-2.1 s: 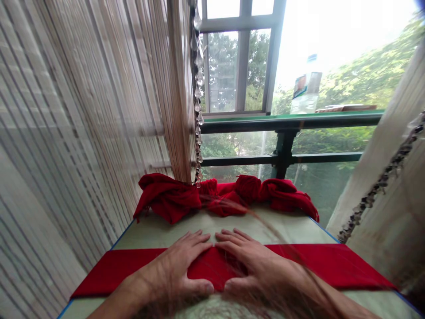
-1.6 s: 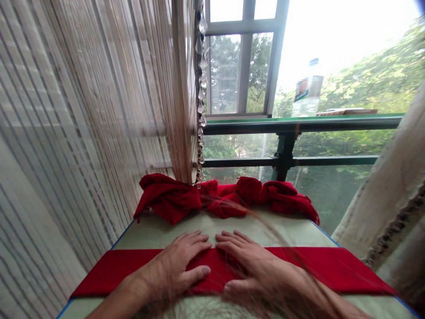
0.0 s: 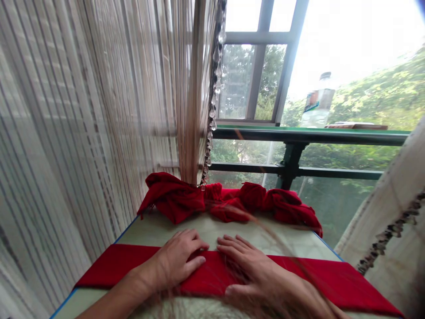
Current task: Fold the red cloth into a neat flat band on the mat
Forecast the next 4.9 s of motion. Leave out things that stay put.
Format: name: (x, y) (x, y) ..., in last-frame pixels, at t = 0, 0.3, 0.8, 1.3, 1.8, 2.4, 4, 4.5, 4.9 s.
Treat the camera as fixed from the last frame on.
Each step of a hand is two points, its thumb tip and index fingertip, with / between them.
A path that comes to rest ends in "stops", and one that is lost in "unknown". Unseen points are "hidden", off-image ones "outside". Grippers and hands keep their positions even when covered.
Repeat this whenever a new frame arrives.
red cloth folded into a band: (215, 273) (215, 271) (215, 271) (215, 272) (218, 272) (220, 272) (226, 273) stops
left hand: (204, 259)/(211, 250) (203, 260)/(208, 254) (203, 259)/(210, 254) (204, 259)/(211, 250) (206, 261)/(216, 253) (219, 292)/(223, 254) (221, 291)/(224, 252) stops
right hand: (224, 306)/(215, 249) (224, 307)/(214, 248) (224, 307)/(214, 248) (225, 304)/(214, 252) (232, 260)/(226, 263) (234, 266)/(225, 271) unknown

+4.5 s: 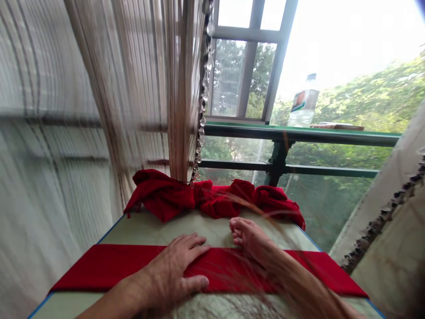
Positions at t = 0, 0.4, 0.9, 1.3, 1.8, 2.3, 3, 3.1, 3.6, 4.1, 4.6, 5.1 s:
red cloth folded into a band: (212, 269) (212, 270) (210, 272) (205, 272) (199, 272) (188, 274) (195, 275) (195, 275) (174, 276) (157, 277) (165, 279) (174, 273)
left hand: (206, 289)/(209, 249) (206, 287)/(212, 249) (204, 289)/(209, 248) (197, 259)/(208, 249) (191, 251)/(196, 252) (191, 257)/(197, 253) (196, 253)/(204, 238) (194, 249)/(202, 237) (180, 236)/(185, 235) (174, 224)/(182, 224) (183, 234)/(187, 232) (182, 243)/(187, 237)

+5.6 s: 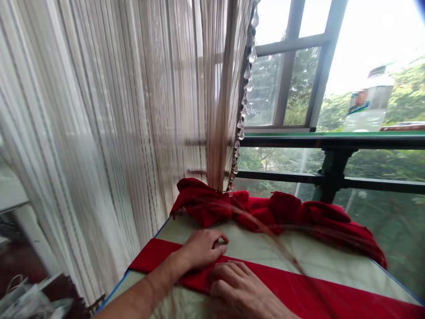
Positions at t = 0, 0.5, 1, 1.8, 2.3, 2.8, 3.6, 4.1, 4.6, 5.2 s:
left hand: (224, 249)/(228, 244) (224, 250)/(228, 245) (224, 250)/(229, 245) (224, 250)/(228, 245) (225, 241)/(226, 241) (226, 243)/(227, 244) stops
right hand: outside/(211, 295) outside/(213, 297) outside/(215, 301) (208, 312)/(214, 300) (202, 306)/(197, 289) (199, 313)/(187, 289) (211, 293)/(219, 306) (220, 282)/(230, 309) (219, 282)/(231, 310) (220, 280)/(232, 313)

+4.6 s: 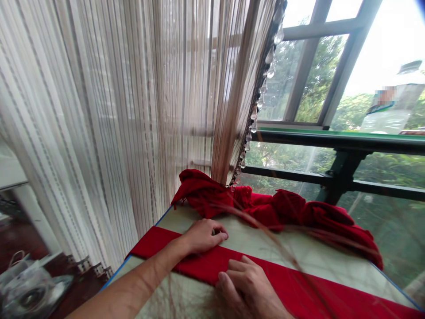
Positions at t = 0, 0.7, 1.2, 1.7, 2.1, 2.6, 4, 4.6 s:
right hand: (220, 273)/(231, 301) (221, 272)/(232, 303) (225, 270)/(239, 302) unknown

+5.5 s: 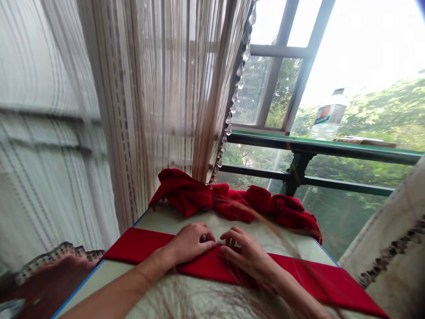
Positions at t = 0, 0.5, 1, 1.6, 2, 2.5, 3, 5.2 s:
left hand: (215, 245)/(215, 245) (217, 242)/(215, 244) (217, 243)/(215, 245) (216, 244)/(216, 244) (217, 256)/(219, 251) (224, 286)/(221, 254) (215, 234)/(204, 244) (213, 249)/(205, 249)
right hand: (221, 248)/(220, 244) (223, 245)/(222, 246) (220, 245)/(223, 249) (221, 247)/(225, 249) (220, 249)/(224, 253) (218, 266)/(225, 255) (218, 259)/(226, 263) (210, 271)/(226, 281)

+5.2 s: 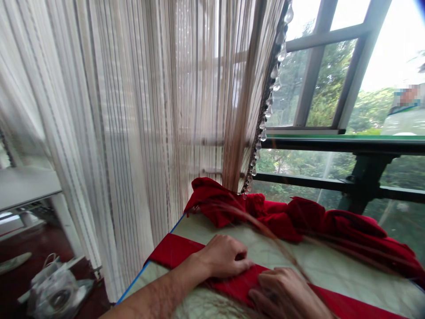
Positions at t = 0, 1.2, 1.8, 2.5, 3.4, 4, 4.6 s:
red cloth folded into a band: (242, 282) (242, 280) (242, 280) (253, 283) (262, 287) (259, 281) (268, 285)
left hand: (253, 267)/(243, 266) (238, 243)/(238, 244) (239, 247)/(241, 248) (239, 248)/(241, 248) (239, 248)/(241, 249) (267, 303)/(265, 256) outside/(266, 258)
right hand: (252, 294)/(275, 313) (247, 302)/(241, 259) (249, 304)/(241, 259) (278, 315)/(262, 266) outside/(302, 276) (273, 313)/(256, 256) (285, 312)/(269, 259)

